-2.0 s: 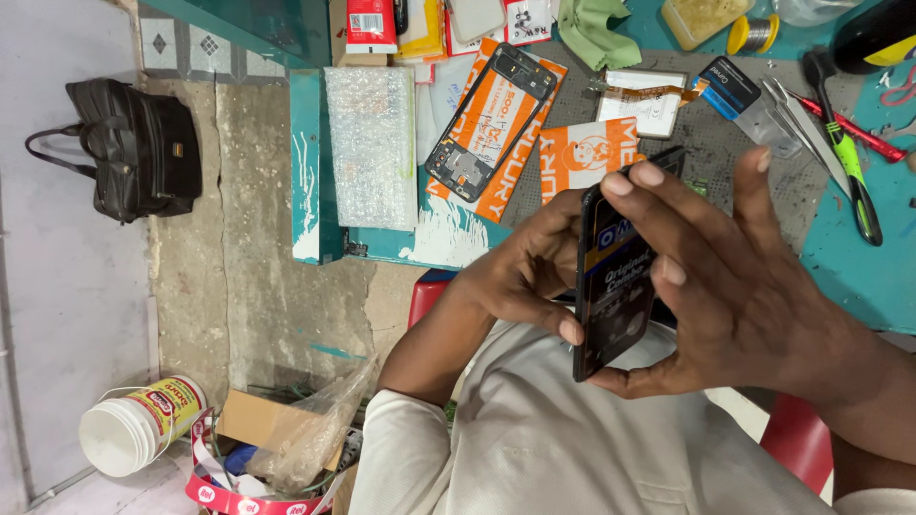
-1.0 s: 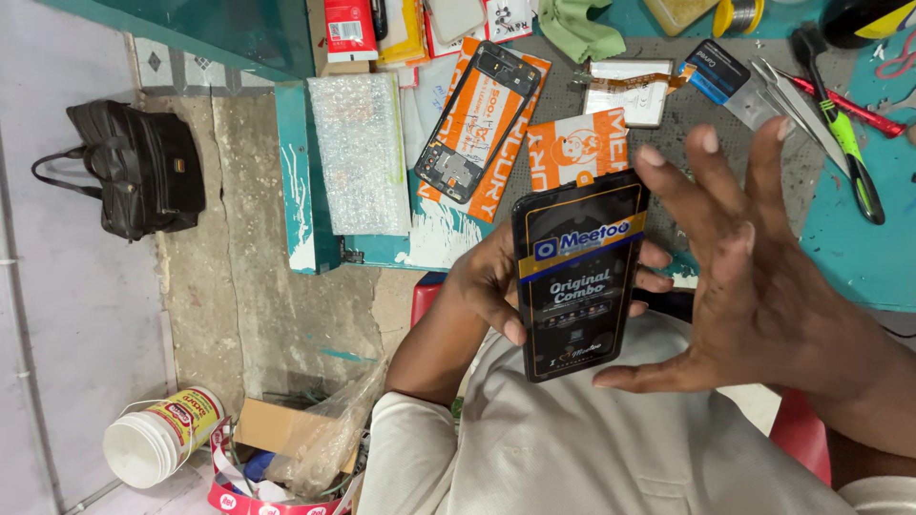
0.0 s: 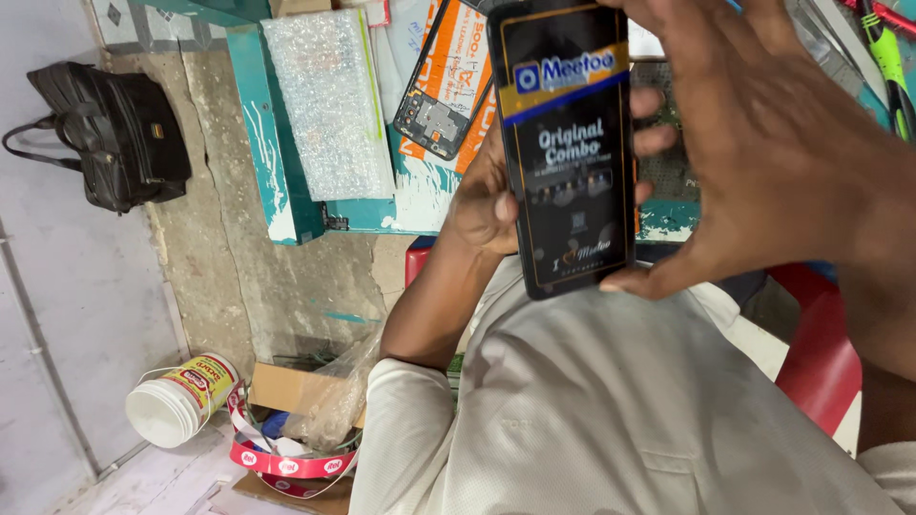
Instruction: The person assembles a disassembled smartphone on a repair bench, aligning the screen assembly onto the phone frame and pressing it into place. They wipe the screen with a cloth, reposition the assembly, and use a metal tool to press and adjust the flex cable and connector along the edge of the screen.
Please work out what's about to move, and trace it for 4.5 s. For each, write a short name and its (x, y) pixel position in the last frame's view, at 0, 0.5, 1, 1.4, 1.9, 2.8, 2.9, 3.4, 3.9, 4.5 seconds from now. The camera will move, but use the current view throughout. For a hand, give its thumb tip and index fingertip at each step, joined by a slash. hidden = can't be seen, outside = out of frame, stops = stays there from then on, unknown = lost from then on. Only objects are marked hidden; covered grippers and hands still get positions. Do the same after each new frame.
black smartphone with screen assembly: (567, 146) (558, 105) (584, 126) (571, 126) (540, 121) (606, 179) (602, 186) (550, 153) (526, 110) (602, 138)
left hand: (516, 202)/(610, 64) (478, 131)/(588, 38) (516, 150)/(606, 46) (541, 172)/(531, 42) (567, 201)/(466, 44) (606, 291)/(564, 129) (599, 294)/(570, 130) (551, 262)/(570, 67) (486, 174)/(542, 15) (561, 176)/(580, 58)
right hand: (617, 285)/outside (587, 253)/(604, 229) (608, 265)/(616, 249) (591, 265)/(614, 243) (604, 305)/(594, 217) (600, 326)/(547, 174) (602, 299)/(555, 134) (600, 229)/(573, 39) (648, 275)/(650, 162) (640, 333)/(631, 248)

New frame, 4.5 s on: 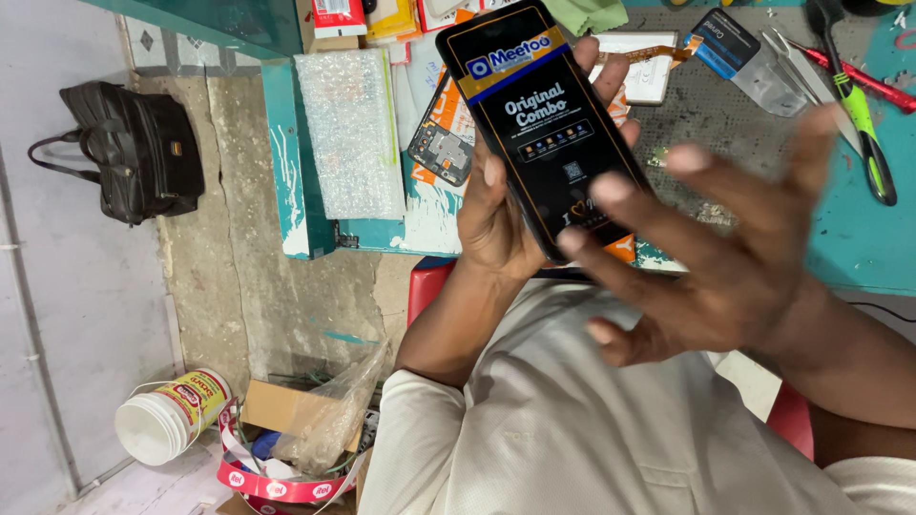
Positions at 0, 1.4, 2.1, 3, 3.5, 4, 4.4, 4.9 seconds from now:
black smartphone with screen assembly: (545, 126) (581, 169) (596, 138) (755, 117) (580, 156) (572, 141) (570, 151) (553, 151)
orange and white Mercury pouch: (618, 246) (618, 246) (560, 167) (682, 160) (580, 194) (624, 164) (618, 180) (594, 192)
bubble wrap sleeve: (351, 134) (351, 134) (332, 116) (623, 197) (513, 203) hidden hidden hidden
small green circuit board: (658, 157) (658, 157) (658, 157) (658, 157) (658, 157) (658, 157) (692, 129) hidden
left hand: (499, 161)/(523, 48) (589, 248)/(521, 155) (384, 159)/(267, 109) (567, 248)/(585, 112) (536, 245)/(479, 93) (550, 224)/(556, 80) (536, 232)/(551, 76) (519, 231)/(442, 103)
right hand: (591, 334)/(579, 241) (578, 268)/(636, 166) (575, 232)/(648, 130) (742, 209)/(830, 79) (636, 217)/(619, 102) (704, 185)/(753, 103) (710, 169)/(734, 132) (630, 228)/(667, 94)

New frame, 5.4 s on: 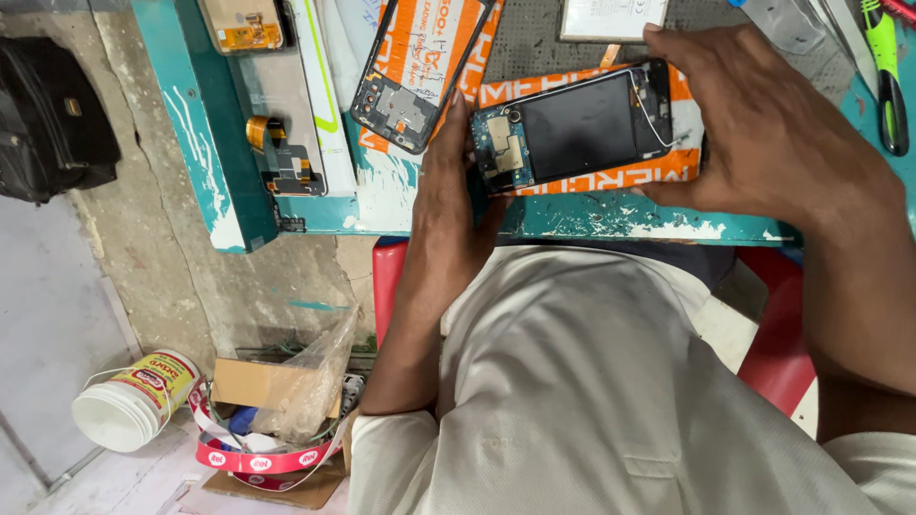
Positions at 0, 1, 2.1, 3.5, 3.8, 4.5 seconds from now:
black smartphone with screen assembly: (572, 129) (542, 105) stops
orange and white Mercury pouch: (601, 175) (621, 130) stops
small green circuit board: hidden (697, 78) (624, 213) (632, 128) (635, 130) (639, 121)
left hand: (506, 192)/(455, 105) (510, 154)/(503, 143) (611, 238)/(611, 224) (584, 177)/(582, 156) (593, 182)/(592, 158) (587, 184)/(592, 159)
right hand: (655, 192)/(661, 33) (709, 130)/(736, 108) (635, 240)/(644, 211) (658, 169)/(652, 128) stops

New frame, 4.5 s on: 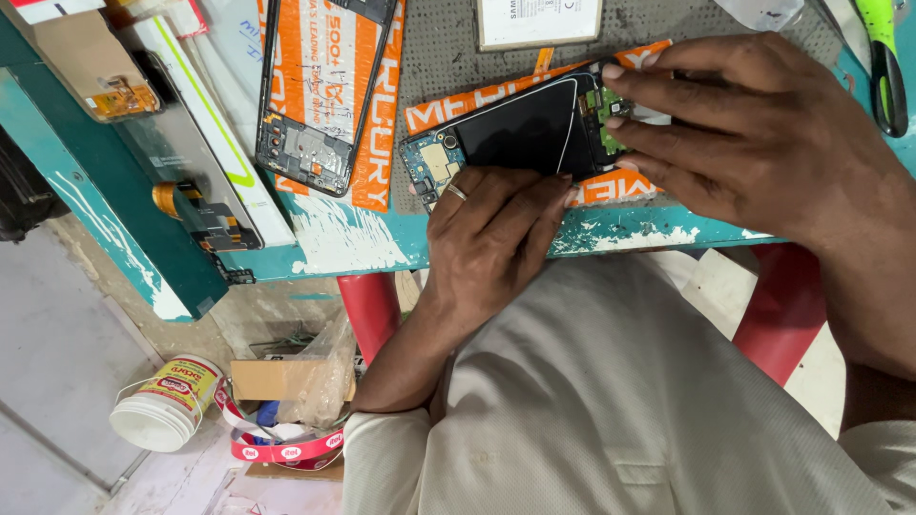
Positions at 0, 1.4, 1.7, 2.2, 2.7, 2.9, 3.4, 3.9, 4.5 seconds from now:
small green circuit board: (610, 117) (589, 94) stops
left hand: (562, 197)/(563, 176) (545, 211)/(517, 154) (502, 200)/(448, 92) (502, 207)/(508, 143) (530, 209)/(563, 163) (532, 210)/(569, 162) (540, 212)/(568, 156) (545, 213)/(571, 163) (556, 215)/(578, 158)
right hand: (638, 165)/(620, 133) (744, 122)/(750, 90) (640, 170)/(672, 119) (601, 170)/(601, 162) (600, 162)/(598, 163) (597, 170)/(596, 165) (604, 190)/(594, 164) (603, 192)/(572, 151) (606, 184)/(571, 131)

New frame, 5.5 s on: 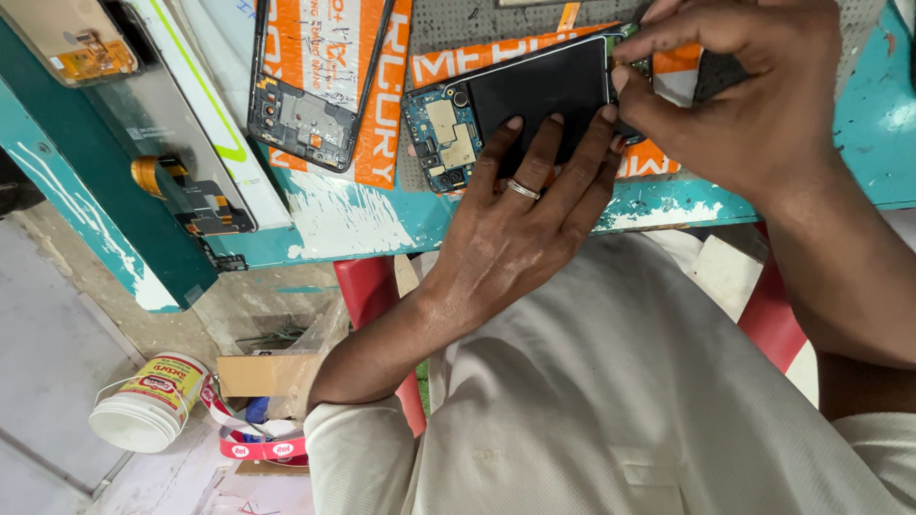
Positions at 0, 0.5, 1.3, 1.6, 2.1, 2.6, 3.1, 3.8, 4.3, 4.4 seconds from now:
right hand: (640, 75)/(636, 54) (636, 70)/(632, 59) (645, 80)/(624, 46) (643, 87)/(628, 52) (664, 145)/(654, 109) (663, 145)/(639, 117) (642, 154)/(634, 141) (638, 148)/(657, 112) (641, 177)/(622, 163) (639, 176)/(619, 160)

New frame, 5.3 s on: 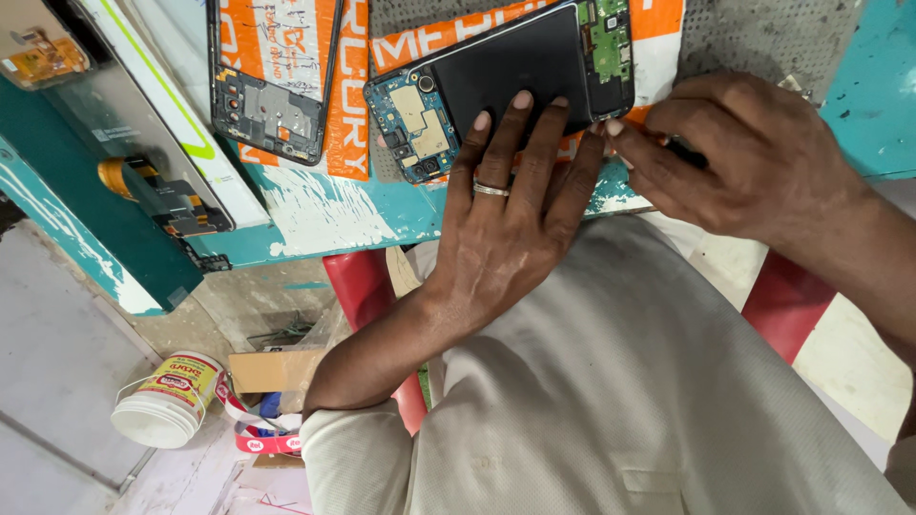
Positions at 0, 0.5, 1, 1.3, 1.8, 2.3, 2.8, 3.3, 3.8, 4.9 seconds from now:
black smartphone with screen assembly: (499, 86) (499, 86) (499, 86) (499, 86) (530, 70) (543, 71) (557, 84) (560, 82) (591, 42) (591, 42)
orange and white Mercury pouch: (655, 60) (655, 60) (655, 60) (655, 60) (577, 139) (555, 144) (576, 148) (571, 147) (591, 115) (591, 115)
small green circuit board: (608, 40) (608, 40) (608, 40) (608, 40) (629, 24) (651, 39) (658, 32) (664, 42) outside outside
left hand: (568, 179)/(592, 124) (534, 180)/(495, 106) (515, 162)/(496, 6) (520, 168)/(525, 3) (474, 168)/outside (471, 158)/outside (468, 189)/outside (454, 182)/outside (500, 163)/outside (614, 405)/(652, 112)
right hand: (642, 151)/(621, 127) (645, 155)/(713, 55) (625, 174)/outside (632, 166)/outside (605, 139)/outside (610, 123)/outside (627, 144)/outside (618, 156)/(768, 13) (646, 124)/(754, 0) (664, 334)/(761, 55)

